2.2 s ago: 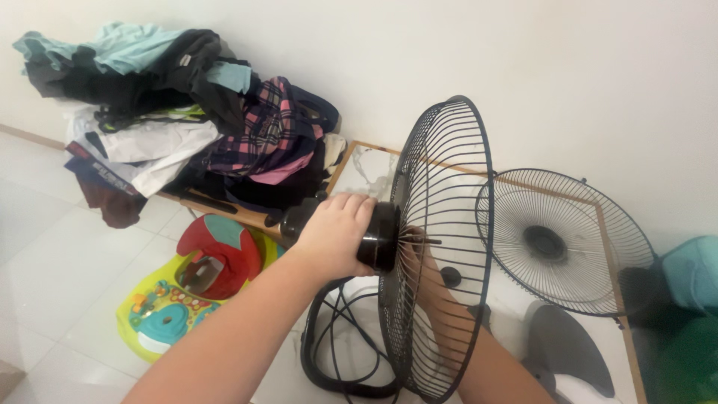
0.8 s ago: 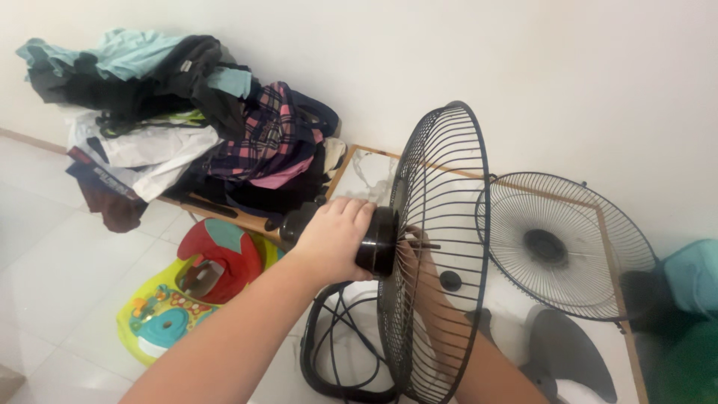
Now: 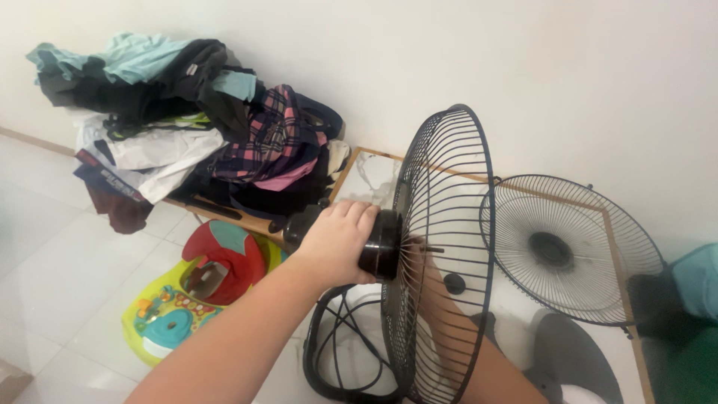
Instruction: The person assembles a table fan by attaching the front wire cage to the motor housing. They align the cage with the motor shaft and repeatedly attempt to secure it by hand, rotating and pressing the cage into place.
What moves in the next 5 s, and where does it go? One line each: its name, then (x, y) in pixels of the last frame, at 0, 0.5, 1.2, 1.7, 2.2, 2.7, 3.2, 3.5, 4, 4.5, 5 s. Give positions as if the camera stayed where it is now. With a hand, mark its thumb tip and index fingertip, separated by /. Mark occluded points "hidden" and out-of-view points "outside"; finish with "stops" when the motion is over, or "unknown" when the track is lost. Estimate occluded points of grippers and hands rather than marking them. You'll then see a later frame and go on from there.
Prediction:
right hand: (406, 236)/(389, 235) (413, 237)/(389, 244) (401, 235)/(392, 230) (405, 238)/(390, 237) (406, 256)/(400, 232) (406, 255)/(403, 242) (403, 260)/(401, 235) (401, 260)/(403, 242) (405, 259)/(406, 238) (404, 267)/(404, 247) (401, 266)/(402, 248)

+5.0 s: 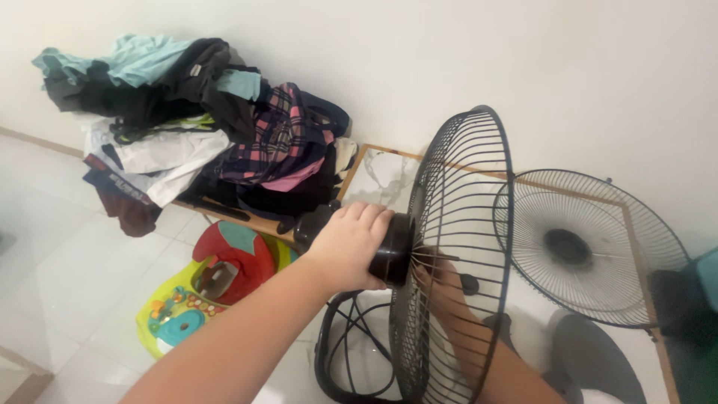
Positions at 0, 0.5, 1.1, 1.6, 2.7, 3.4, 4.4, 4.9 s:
deep black wire fan cage: (452, 257) (450, 258) (451, 259) (445, 255) (442, 260) stops
left hand: (382, 285)/(387, 210) (380, 287)/(386, 212) (379, 287)/(386, 213) (378, 286)/(385, 208) (379, 286)/(386, 209) (369, 283)/(377, 219) stops
right hand: (411, 269)/(412, 249) (419, 265)/(421, 240) (415, 253)/(416, 237) (413, 262)/(411, 238) (413, 263)/(410, 244) (414, 249)/(405, 249) (419, 236)/(401, 254) (414, 261)/(411, 239)

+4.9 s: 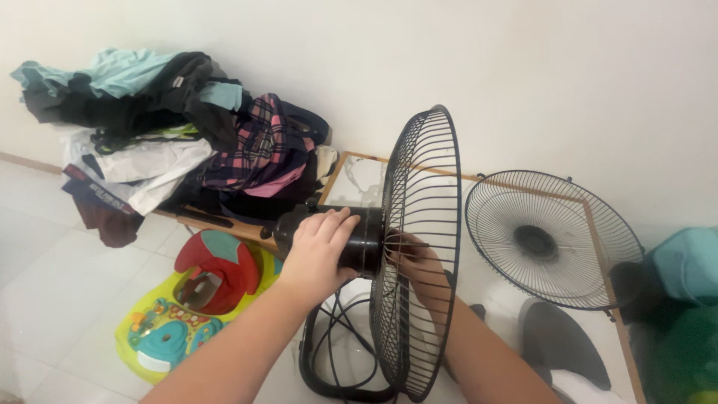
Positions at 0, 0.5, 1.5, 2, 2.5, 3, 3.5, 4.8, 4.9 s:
right hand: (392, 255)/(389, 235) (392, 255)/(394, 231) (397, 241)/(387, 243) (393, 252)/(396, 224) (404, 238)/(390, 239) (396, 246)/(388, 243) (396, 249)/(392, 238) (395, 244)/(382, 244) (393, 251)/(391, 238)

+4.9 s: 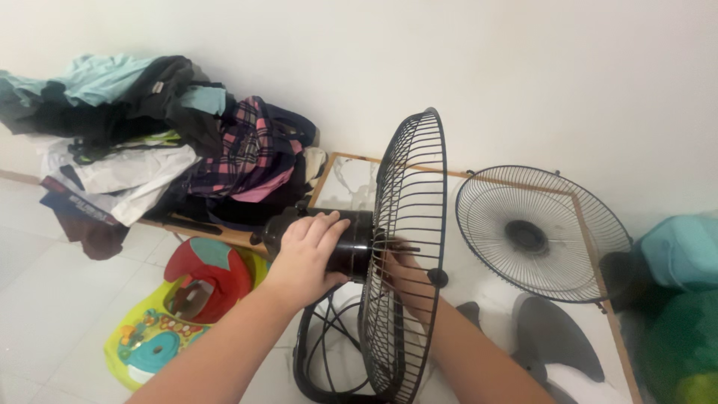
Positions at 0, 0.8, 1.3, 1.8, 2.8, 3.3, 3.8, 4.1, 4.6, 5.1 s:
right hand: (384, 250)/(382, 238) (387, 241)/(384, 237) (379, 253)/(380, 242) (381, 259)/(385, 231) (383, 243)/(377, 240) (382, 245)/(383, 240) (388, 240)/(384, 240) (390, 235)/(377, 238) (383, 259)/(383, 236) (385, 248)/(375, 250)

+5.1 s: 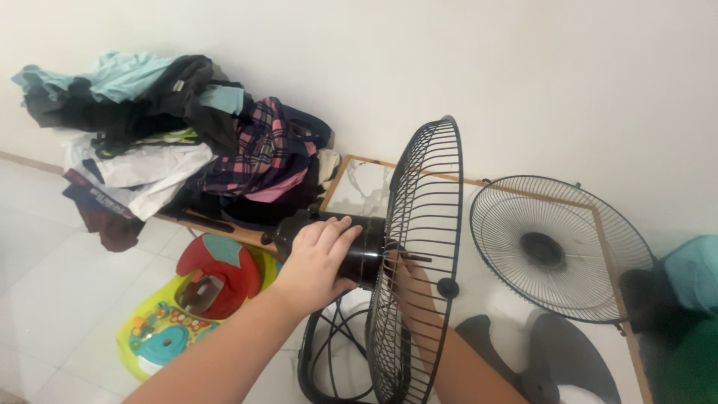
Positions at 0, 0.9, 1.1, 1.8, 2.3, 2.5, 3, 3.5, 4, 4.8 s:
right hand: (394, 255)/(383, 256) (392, 259)/(392, 249) (385, 258)/(387, 252) (389, 259)/(393, 238) (389, 264)/(396, 241) (407, 276)/(404, 255) (419, 373)/(419, 360) (410, 372)/(402, 364) (393, 402)/(395, 390) (395, 275)/(399, 261)

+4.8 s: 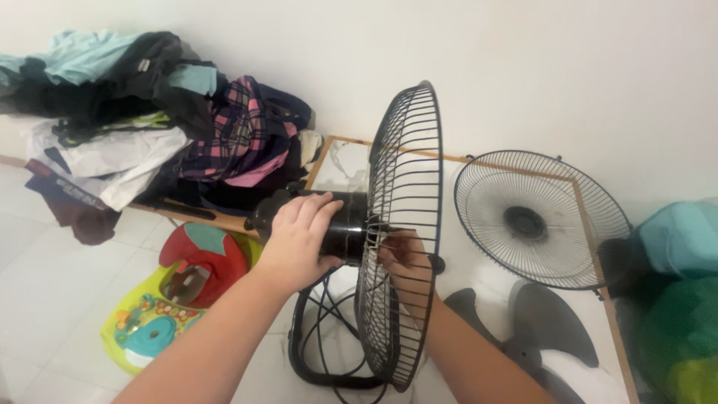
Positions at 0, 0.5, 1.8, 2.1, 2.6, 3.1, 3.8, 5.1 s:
left hand: (336, 263)/(339, 202) (337, 261)/(345, 194) (336, 264)/(350, 199) stops
right hand: (383, 255)/(387, 241) (376, 253)/(376, 227) (380, 250)/(383, 231) (378, 235)/(384, 239) (387, 237)/(389, 224) (380, 253)/(393, 232) (379, 227)/(400, 251) (384, 243)/(386, 243)

